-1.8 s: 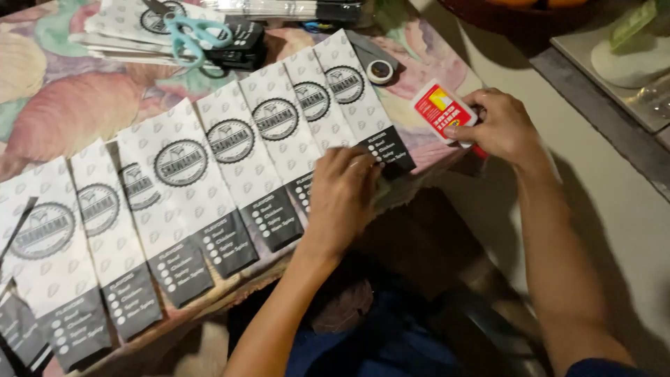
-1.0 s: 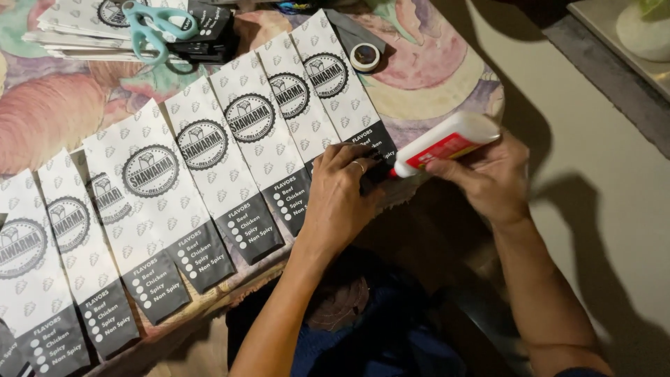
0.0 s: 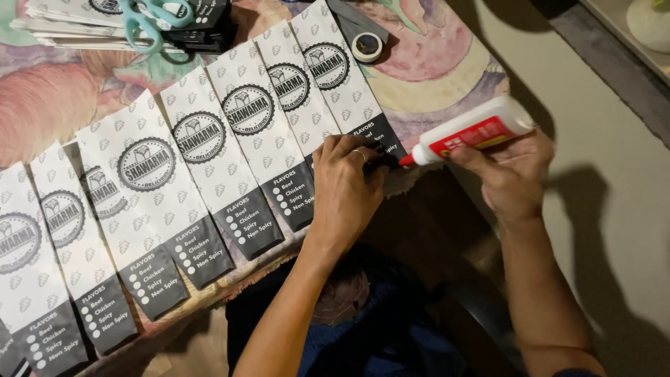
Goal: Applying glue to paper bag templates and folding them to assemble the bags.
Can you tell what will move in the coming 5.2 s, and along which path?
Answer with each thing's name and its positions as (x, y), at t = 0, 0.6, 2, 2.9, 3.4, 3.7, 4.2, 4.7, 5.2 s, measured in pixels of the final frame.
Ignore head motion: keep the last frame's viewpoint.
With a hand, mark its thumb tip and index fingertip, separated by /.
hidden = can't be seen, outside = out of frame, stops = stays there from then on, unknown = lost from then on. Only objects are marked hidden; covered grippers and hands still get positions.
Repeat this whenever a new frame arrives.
white glue bottle: (471, 132) (464, 134) (391, 169) (391, 169) (437, 150) (397, 169) (344, 195) (366, 189) (394, 173)
left hand: (382, 169)/(380, 154) (358, 164)/(375, 157) (347, 220)/(336, 190) (329, 193)/(336, 191) (317, 188)/(331, 179) (304, 226)/(295, 225) (304, 237)/(293, 228) (299, 230)/(298, 217) (294, 231)/(296, 208)
right hand: (453, 149)/(479, 119) (446, 150)/(468, 124) (377, 191)/(395, 166) (378, 192)/(396, 164) (423, 167)/(444, 166) (384, 193)/(407, 157) (336, 219)/(351, 183) (352, 207)/(371, 177) (383, 191)/(414, 164)

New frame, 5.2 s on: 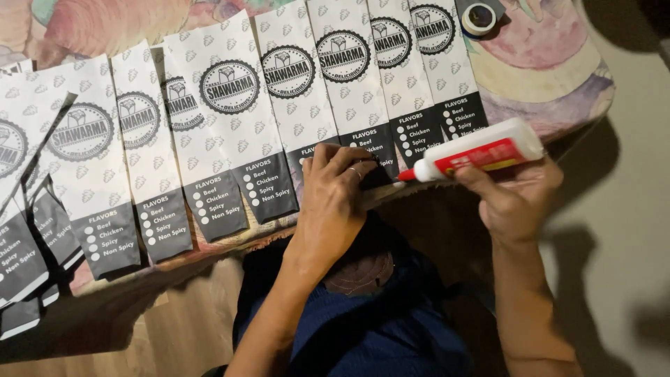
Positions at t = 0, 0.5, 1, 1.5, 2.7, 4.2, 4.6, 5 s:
white glue bottle: (477, 154) (433, 159) (373, 174) (404, 169) (325, 178) (360, 169) (272, 195) (308, 179)
left hand: (367, 187)/(375, 164) (325, 199)/(321, 192) (326, 220)/(317, 189) (322, 200)/(321, 193) (273, 230)/(263, 200) (208, 219)/(207, 210) (216, 249)/(211, 217) (216, 231)/(209, 222)
right hand: (461, 170)/(502, 149) (416, 180)/(447, 144) (363, 198)/(383, 166) (393, 191)/(417, 158) (315, 202)/(346, 151) (351, 188)/(404, 154) (262, 220)/(281, 177) (296, 198)/(321, 163)

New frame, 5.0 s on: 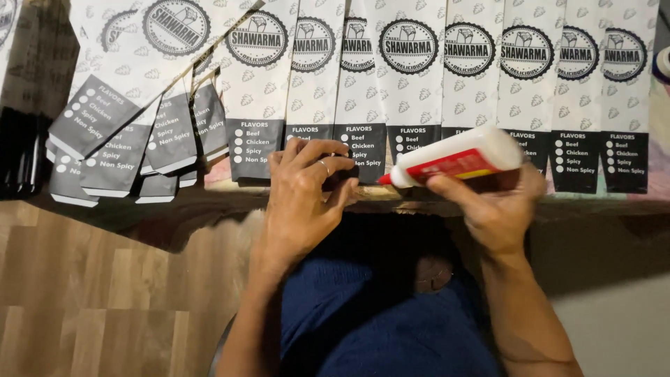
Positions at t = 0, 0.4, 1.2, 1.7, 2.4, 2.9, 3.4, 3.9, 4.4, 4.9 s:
white glue bottle: (454, 160) (426, 162) (461, 150) (356, 154) (382, 155) (409, 154) (342, 147) (305, 146) (322, 151) (347, 149)
left hand: (355, 178)/(352, 168) (343, 178)/(353, 165) (303, 163)/(305, 161) (299, 195)/(302, 161) (302, 180)/(300, 168) (271, 176)/(296, 163) (242, 175)/(240, 166) (242, 192)/(240, 167) (247, 180)/(243, 165) (222, 176)/(242, 164)
right hand: (436, 175)/(474, 150) (405, 180)/(441, 154) (448, 169)/(513, 148) (336, 180)/(372, 140) (361, 176)/(396, 148) (394, 170)/(431, 154) (326, 166)/(355, 146) (289, 171)/(308, 127) (303, 172)/(328, 149) (329, 170)/(352, 153)

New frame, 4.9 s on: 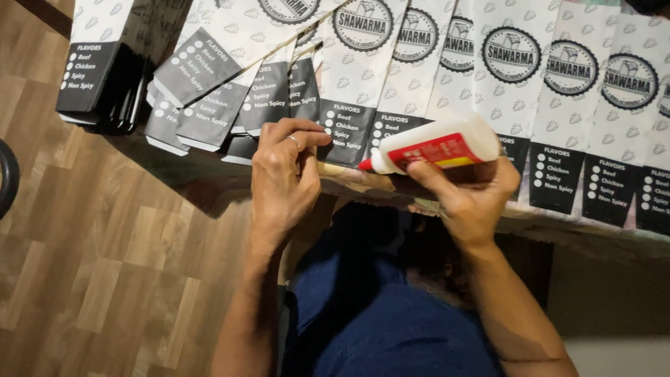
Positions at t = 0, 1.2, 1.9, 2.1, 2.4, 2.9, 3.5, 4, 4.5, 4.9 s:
white glue bottle: (433, 146) outside stops
left hand: (305, 150)/(328, 141) outside outside outside outside outside outside outside (665, 224)/outside (665, 229)/outside
right hand: (411, 163)/(438, 150) outside outside outside outside outside outside outside outside outside

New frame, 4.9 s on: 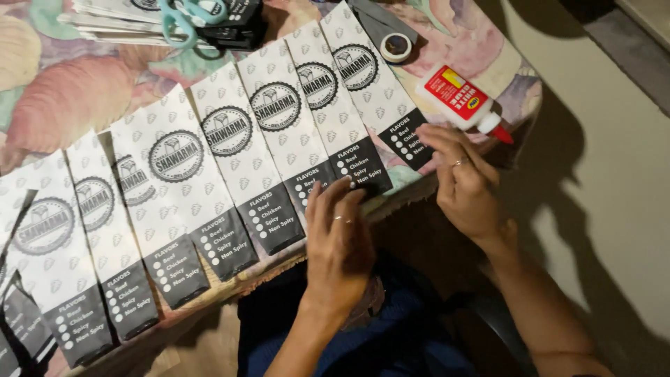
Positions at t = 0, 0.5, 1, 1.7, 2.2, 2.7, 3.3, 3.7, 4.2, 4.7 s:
left hand: (358, 210)/(363, 196) (369, 206)/(362, 194) (370, 203)/(364, 201) (362, 196)/(348, 198) (363, 192)/(349, 189) (356, 199)/(348, 187) (356, 205)/(356, 190) (324, 230)/(312, 213) (326, 224)/(317, 223) (325, 214)/(318, 222)
right hand: (438, 145)/(416, 135) (389, 191)/(383, 182) (390, 189)/(388, 187) (378, 180)/(392, 179) (374, 169)/(381, 169) (364, 178)/(379, 164) (381, 170)/(380, 167) (378, 180)/(354, 177) (346, 216)/(341, 210) (336, 206)/(343, 207)

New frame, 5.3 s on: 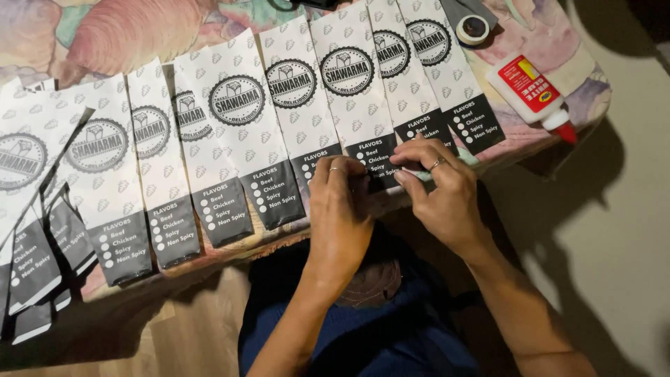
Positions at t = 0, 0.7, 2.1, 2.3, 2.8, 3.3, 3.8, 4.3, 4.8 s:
left hand: (365, 185)/(363, 180) (367, 194)/(367, 176) (325, 202)/(318, 211) (326, 207)/(313, 210) (320, 200)/(309, 191) (324, 204)/(315, 191) (307, 222)/(307, 210) (274, 230)/(262, 214) (268, 226)/(264, 228)
right hand: (392, 169)/(394, 161) (396, 164)/(391, 160) (344, 193)/(352, 197) (346, 196)/(359, 196) (343, 187)/(340, 176) (331, 191)/(336, 175) (333, 195)/(313, 187) (292, 222)/(284, 209) (288, 215)/(292, 215)

